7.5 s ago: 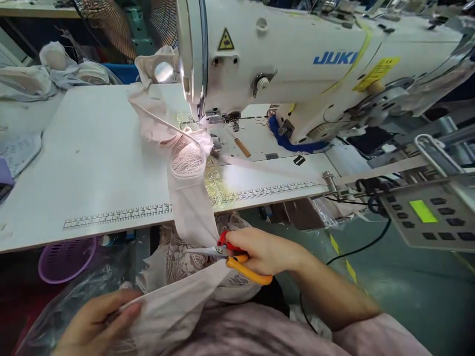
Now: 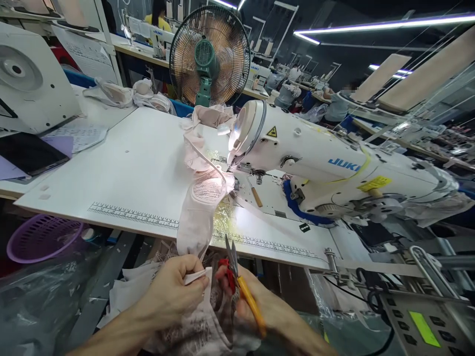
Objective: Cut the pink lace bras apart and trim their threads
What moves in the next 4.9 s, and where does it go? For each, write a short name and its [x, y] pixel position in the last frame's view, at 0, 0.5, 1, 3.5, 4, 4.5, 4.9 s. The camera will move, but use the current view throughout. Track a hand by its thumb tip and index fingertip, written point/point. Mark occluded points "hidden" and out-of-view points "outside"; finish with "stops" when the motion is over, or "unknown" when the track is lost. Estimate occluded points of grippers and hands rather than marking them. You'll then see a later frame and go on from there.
orange and red handled scissors: [237, 278] [230, 293] [233, 289] [235, 287] [228, 290] [220, 293] [213, 290]
pink lace bra: [197, 321] [191, 320] [192, 320] [189, 315] [181, 309] [189, 330] [190, 322]
left hand: [212, 278]/[197, 285] [207, 275]/[194, 279] [209, 276]/[195, 278] [206, 273]/[184, 282] [183, 267]/[169, 274] [179, 283]/[164, 293] [182, 281]/[168, 293]
right hand: [219, 309]/[214, 282] [232, 321]/[238, 310] [229, 311]/[247, 305] [224, 305]/[240, 306] unknown

